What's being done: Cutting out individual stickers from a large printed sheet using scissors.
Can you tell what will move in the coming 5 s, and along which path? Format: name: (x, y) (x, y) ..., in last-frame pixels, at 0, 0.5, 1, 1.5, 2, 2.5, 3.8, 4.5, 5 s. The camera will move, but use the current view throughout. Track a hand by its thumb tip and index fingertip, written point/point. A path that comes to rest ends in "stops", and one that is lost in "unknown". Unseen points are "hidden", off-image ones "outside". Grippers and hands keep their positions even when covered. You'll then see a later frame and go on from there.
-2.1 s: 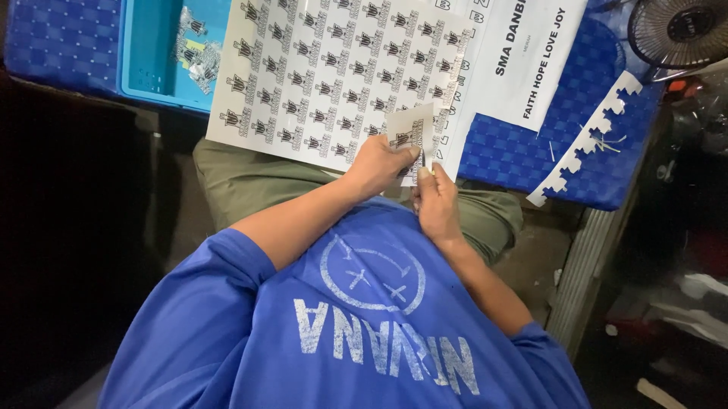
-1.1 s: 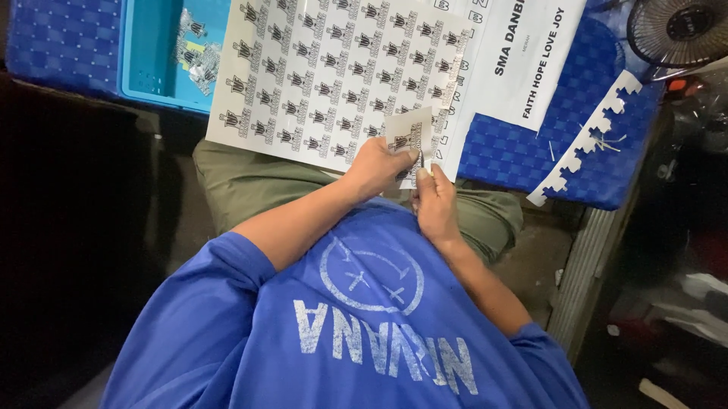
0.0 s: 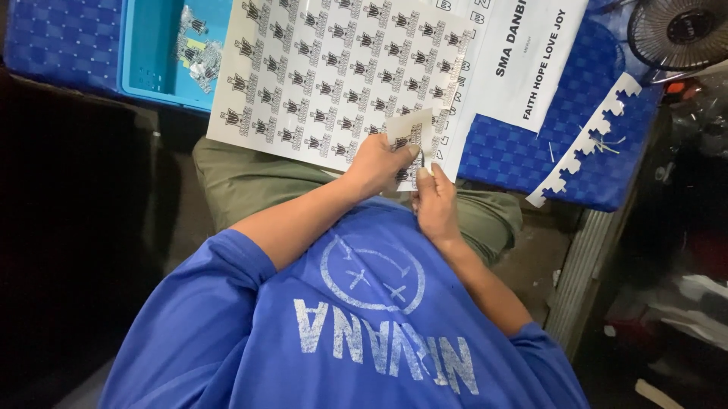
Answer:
small printed sticker strip: (409, 151) (410, 153) (410, 154) (412, 156) (411, 158) (411, 160) (408, 161) stops

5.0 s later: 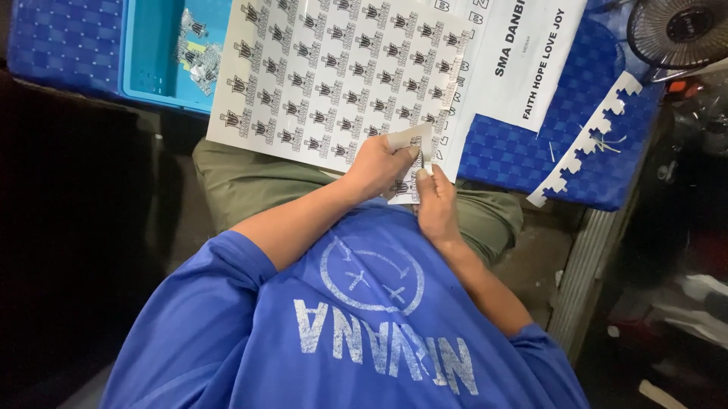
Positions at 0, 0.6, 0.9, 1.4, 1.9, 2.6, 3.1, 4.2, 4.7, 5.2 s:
left hand: (414, 154)/(417, 154) (415, 155)/(419, 155) (415, 155)/(420, 156) (414, 157)/(418, 150) (416, 157)/(419, 151) (415, 161)/(420, 153) (411, 149)/(415, 158) (418, 151)/(415, 149) (407, 147)/(405, 154) (406, 141)/(409, 145)
right hand: (421, 169)/(415, 192) (422, 169)/(413, 188) (421, 169)/(413, 189) (421, 168)/(413, 189) (421, 168)/(413, 190) (422, 168)/(415, 189) (420, 169)/(415, 188) (416, 165)/(410, 192) (422, 166)/(415, 182) (424, 170)/(407, 178)

